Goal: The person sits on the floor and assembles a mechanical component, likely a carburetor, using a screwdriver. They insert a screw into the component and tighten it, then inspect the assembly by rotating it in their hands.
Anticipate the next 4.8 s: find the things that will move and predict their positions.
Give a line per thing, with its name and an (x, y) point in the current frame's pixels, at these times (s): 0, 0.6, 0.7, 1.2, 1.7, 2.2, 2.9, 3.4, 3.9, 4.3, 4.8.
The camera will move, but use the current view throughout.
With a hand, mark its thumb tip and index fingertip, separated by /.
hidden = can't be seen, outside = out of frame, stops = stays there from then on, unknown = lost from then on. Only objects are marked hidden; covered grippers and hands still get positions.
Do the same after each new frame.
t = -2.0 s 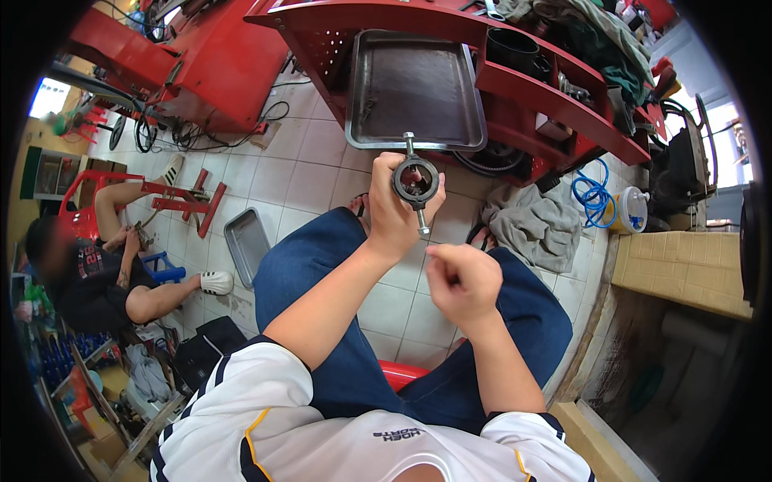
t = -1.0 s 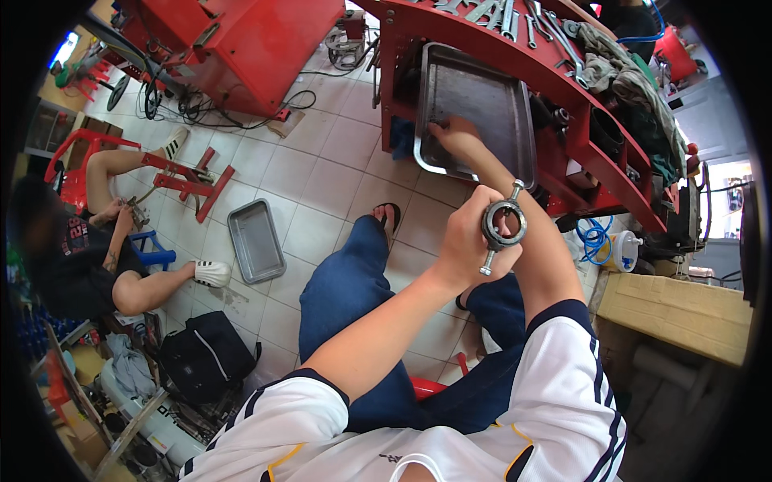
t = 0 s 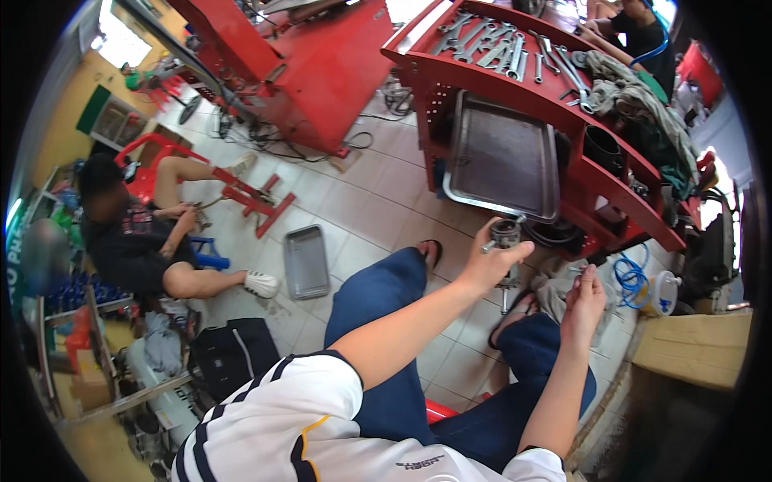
metal ring puller assembly with side bolts: (507, 245) (509, 255) (507, 255) (501, 254) (506, 261) (499, 243) (509, 254) (516, 262) (517, 258) (519, 263) (520, 269)
small steel screw: (579, 269) (551, 262) (546, 262) (548, 261) (541, 263) (529, 248) (541, 263) (549, 269) (530, 271) (530, 275) (522, 274)
left hand: (528, 244)/(514, 238) (533, 259)/(530, 253) (530, 259)/(529, 255) (527, 260)/(519, 248) (531, 266)/(523, 259) (525, 253)/(509, 244) (535, 270)/(520, 256) (542, 275)/(524, 263) (532, 285)/(519, 250) (531, 293)/(521, 257) (533, 301)/(521, 259)
right hand: (587, 264)/(576, 267) (551, 271)/(552, 269) (548, 270)/(547, 263) (551, 260)/(542, 255) (542, 263)/(534, 262) (558, 265)/(551, 246) (551, 265)/(551, 258) (560, 262)/(558, 258) (534, 274)/(532, 266) (529, 280)/(532, 273) (542, 268)/(543, 266)

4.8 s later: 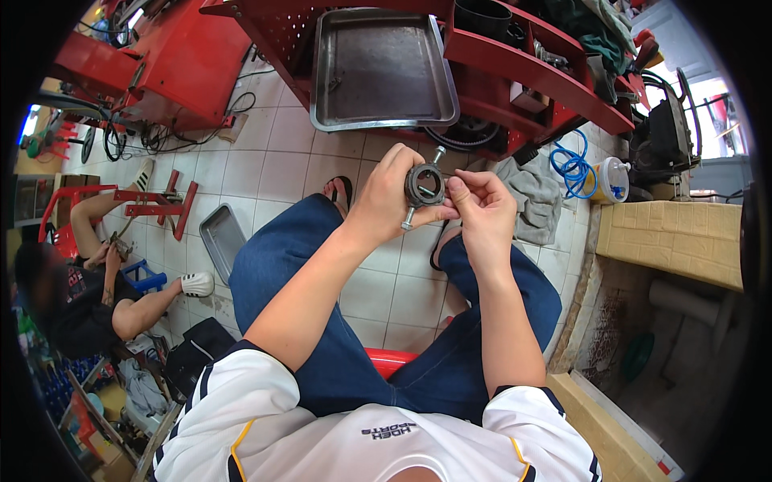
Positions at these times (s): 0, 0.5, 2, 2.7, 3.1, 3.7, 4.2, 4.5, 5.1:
metal ring puller assembly with side bolts: (423, 186) (428, 191) (426, 214) (426, 211) (426, 212) (427, 211) (423, 205) (423, 209) (433, 203)
small steel screw: (428, 190) (432, 193) (433, 211) hidden hidden hidden (427, 205) hidden hidden
left hand: (452, 220)/(421, 174) (450, 215)/(426, 179) (430, 235)/(429, 199) (429, 239)/(424, 199) (429, 239)/(423, 200) (426, 240)/(423, 200) (428, 235)/(423, 194) (425, 235)/(422, 197) (443, 231)/(450, 186)
right hand: (452, 178)/(455, 174) (470, 175)/(468, 164) (442, 214)/(442, 197) (443, 211)/(439, 200) (446, 212)/(441, 201) (447, 210)/(446, 202) (481, 189)/(465, 197) (435, 212)/(437, 204) (448, 201)/(449, 199)

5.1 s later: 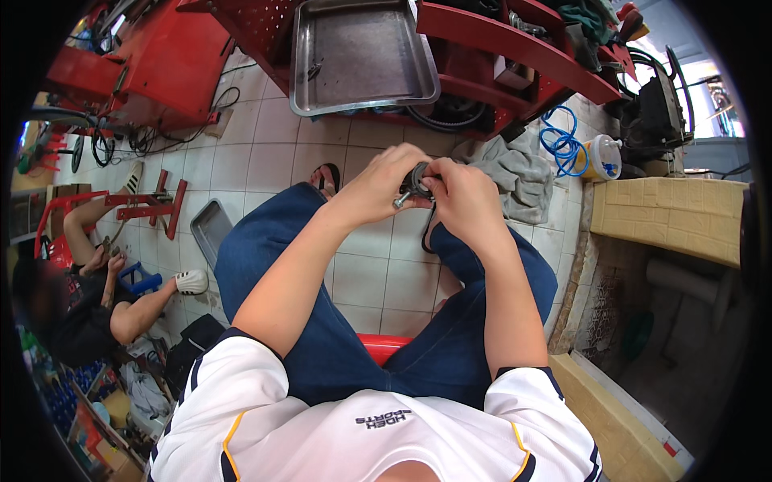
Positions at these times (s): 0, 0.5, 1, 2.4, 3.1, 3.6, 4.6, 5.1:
metal ring puller assembly with side bolts: (416, 182) (437, 173) (431, 162) (409, 159) (406, 145) stops
left hand: (429, 209)/(433, 163) (452, 191)/(442, 178) (438, 170)/(443, 175) (417, 179)/(417, 173) (413, 174)/(413, 160) (410, 179)/(413, 159) (413, 190)/(415, 170) (413, 189)/(412, 166)
right hand: (431, 179)/(433, 176) (449, 170)/(458, 170) (458, 148)/(452, 139) (427, 168)/(427, 158) (421, 169)/(421, 154) (417, 172)/(420, 157) (413, 178)/(452, 132) (419, 175)/(459, 114)

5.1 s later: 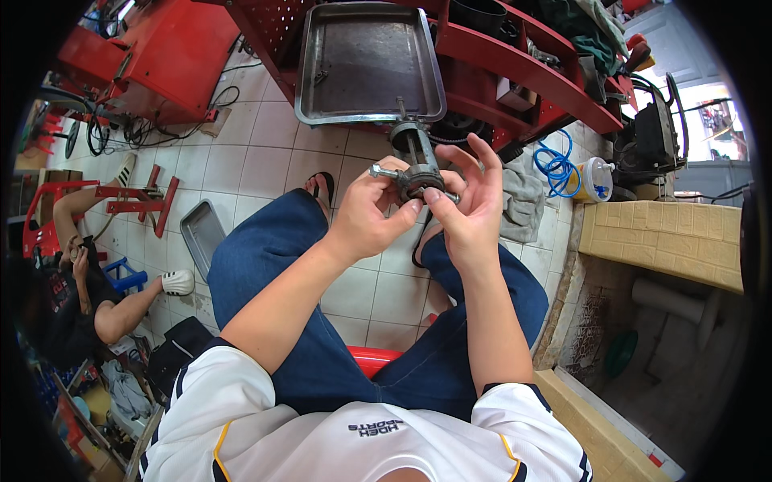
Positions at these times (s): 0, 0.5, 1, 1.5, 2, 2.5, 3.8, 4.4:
right hand: (427, 195)/(468, 135) (422, 200)/(464, 134) (420, 199)/(460, 132) (420, 198)/(455, 137) (421, 199)/(450, 137) (418, 201)/(448, 141) (420, 202)/(456, 129) (425, 200)/(463, 123)

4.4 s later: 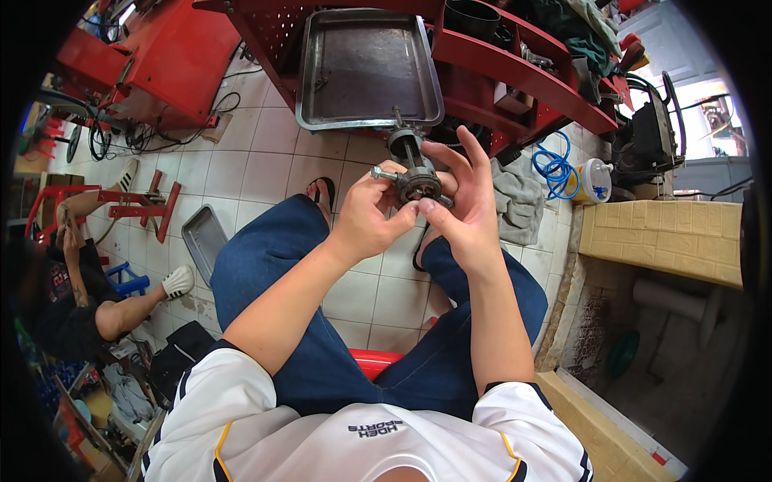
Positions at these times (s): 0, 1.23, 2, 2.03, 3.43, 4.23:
metal ring puller assembly with side bolts: (415, 169) (417, 172) (425, 180) (425, 179) stops
right hand: (422, 203)/(459, 128) (416, 206)/(443, 140) (459, 175)/(443, 169) (460, 174)/(442, 171) (455, 172)/(442, 173) (435, 195)/(426, 178)

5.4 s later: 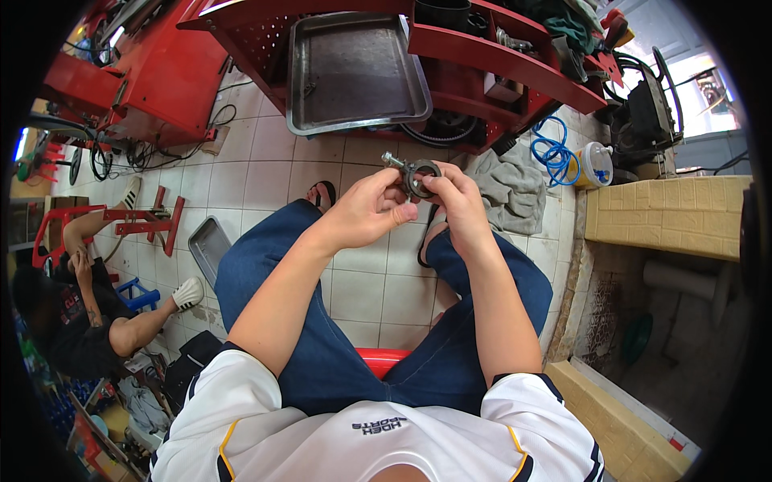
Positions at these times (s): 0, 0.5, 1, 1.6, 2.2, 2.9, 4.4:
small steel screw: (409, 199) (415, 184) stops
left hand: (418, 213)/(419, 185) (409, 198)/(415, 185) (400, 196)/(411, 183) stops
right hand: (428, 177)/(415, 183) (437, 167)/(425, 171) (458, 160)/(426, 168) (450, 163)/(419, 166) (448, 166)/(417, 162) (443, 168)/(414, 160) (446, 172)/(415, 172)

